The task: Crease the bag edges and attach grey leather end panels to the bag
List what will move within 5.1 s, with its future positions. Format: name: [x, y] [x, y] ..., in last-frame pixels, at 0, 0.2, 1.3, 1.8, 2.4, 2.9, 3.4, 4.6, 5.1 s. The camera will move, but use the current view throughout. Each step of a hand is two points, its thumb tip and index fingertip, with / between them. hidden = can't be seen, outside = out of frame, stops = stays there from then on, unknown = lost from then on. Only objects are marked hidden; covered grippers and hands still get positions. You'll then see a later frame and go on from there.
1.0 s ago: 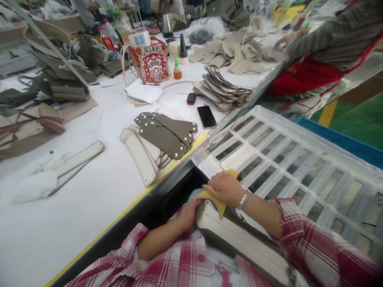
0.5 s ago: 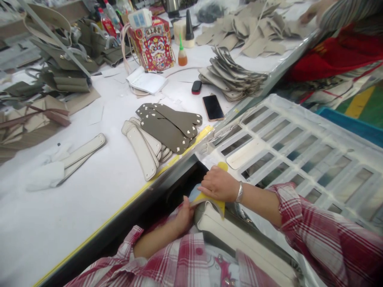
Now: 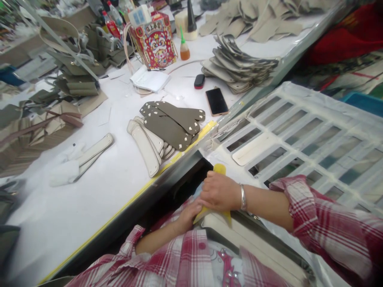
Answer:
olive-grey bag with cream base: [253, 248] [253, 245] [253, 242] [247, 244] [234, 243] [246, 252] [241, 252] [249, 248] [257, 250]
yellow creasing tool: [217, 199] [220, 201] [226, 203] [252, 230] [288, 284] outside [199, 250] [194, 232] [203, 232]
left hand: [200, 204]/[211, 204] [197, 196]/[210, 195] [204, 196]/[213, 194] [204, 191]/[216, 196] [207, 205]/[221, 203] [199, 199]/[209, 192] [194, 191]/[213, 195] [193, 194]/[212, 196] [204, 197]/[215, 196]
right hand: [198, 198]/[208, 194] [205, 190]/[215, 191] [209, 189]/[217, 193] [237, 203]/[245, 212] [295, 261]/[279, 257] outside/[230, 270] [197, 243]/[202, 241] [193, 233]/[187, 234] [200, 236]/[192, 239]

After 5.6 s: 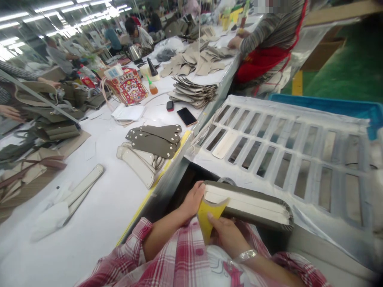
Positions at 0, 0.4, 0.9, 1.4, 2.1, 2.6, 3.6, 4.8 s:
olive-grey bag with cream base: [247, 206] [249, 207] [252, 208] [237, 208] [236, 207] [231, 199] [225, 204] [243, 205]
yellow creasing tool: [209, 216] [207, 220] [211, 216] [290, 212] [210, 173] [215, 167] [233, 161] hidden
left hand: [202, 184]/[207, 186] [220, 189]/[217, 184] [218, 178]/[215, 179] [198, 198]/[199, 183] [197, 200]/[198, 184] [195, 197]/[198, 185] [201, 194]/[202, 181] [249, 226]/[247, 193]
right hand: [207, 213]/[206, 220] [203, 211]/[203, 219] [208, 210]/[208, 219] [292, 207]/[282, 200] [200, 175]/[199, 173] [203, 171]/[202, 173] [219, 160]/[218, 168] unknown

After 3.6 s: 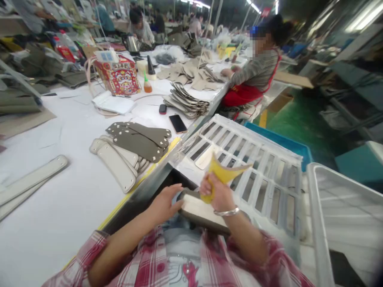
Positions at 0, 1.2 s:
olive-grey bag with cream base: [206, 214] [219, 215]
left hand: [184, 202]/[186, 189] [222, 234]/[223, 204]

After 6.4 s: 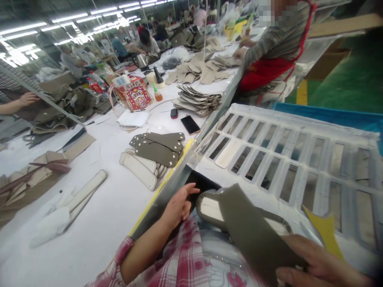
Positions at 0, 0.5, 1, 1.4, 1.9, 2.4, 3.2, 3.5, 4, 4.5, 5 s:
grey leather studded panel: hidden [247, 222] [248, 218] [240, 218] [242, 219] [250, 222] [247, 220] [247, 222] [249, 224] [247, 222] [251, 223]
left hand: [187, 190]/[195, 184] [197, 202]/[197, 212] [203, 201]/[196, 209] [205, 205]/[195, 216] [208, 207]/[195, 215] [263, 237]/[264, 207] [286, 252]/[286, 223] [285, 258]/[287, 222] [288, 255]/[286, 227] [288, 253]/[286, 227] [214, 205]/[206, 200]

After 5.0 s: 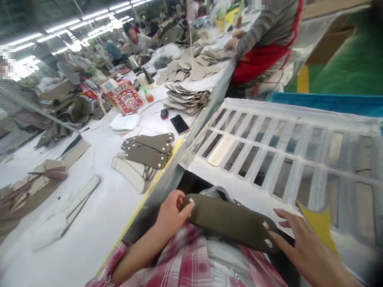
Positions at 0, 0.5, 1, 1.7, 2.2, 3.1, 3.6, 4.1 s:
grey leather studded panel: [232, 222] [222, 219] [216, 214] [216, 215] [217, 213] [219, 215] [228, 220] [229, 219]
left hand: [195, 206]/[189, 201] [185, 204]/[181, 207] [183, 204]/[179, 202] [182, 205]/[183, 195] [183, 208]/[186, 195] [183, 204]/[187, 195] [217, 237]/[219, 200] [216, 229]/[218, 202]
right hand: [271, 229]/[275, 214] [190, 220]/[192, 193] [190, 219]/[191, 194] [186, 217]/[191, 194] [186, 213]/[189, 193] [187, 221]/[191, 192] [235, 242]/[235, 206] [232, 237]/[235, 205]

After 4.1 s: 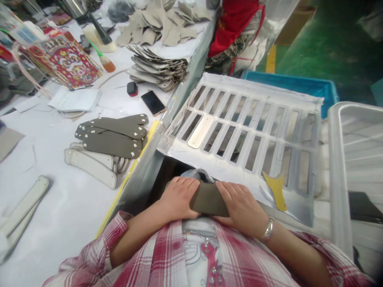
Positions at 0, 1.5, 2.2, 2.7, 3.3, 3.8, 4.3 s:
olive-grey bag with cream base: hidden [203, 202] [206, 201] [209, 205] [206, 206] [219, 216] [224, 210]
grey leather studded panel: [211, 199] [203, 199] [207, 198] [209, 204] [209, 205] [218, 215] [217, 210]
left hand: [199, 212]/[200, 186] [193, 187]/[188, 186] [202, 182]/[193, 183] [208, 224]/[212, 187] [247, 238]/[254, 199] [242, 233]/[258, 193] [235, 225]/[247, 177]
right hand: [214, 215]/[216, 185] [216, 188]/[222, 190] [218, 180]/[226, 189] [232, 194]/[224, 198] [246, 189]/[232, 192] [257, 217]/[248, 203] [239, 209]/[233, 206]

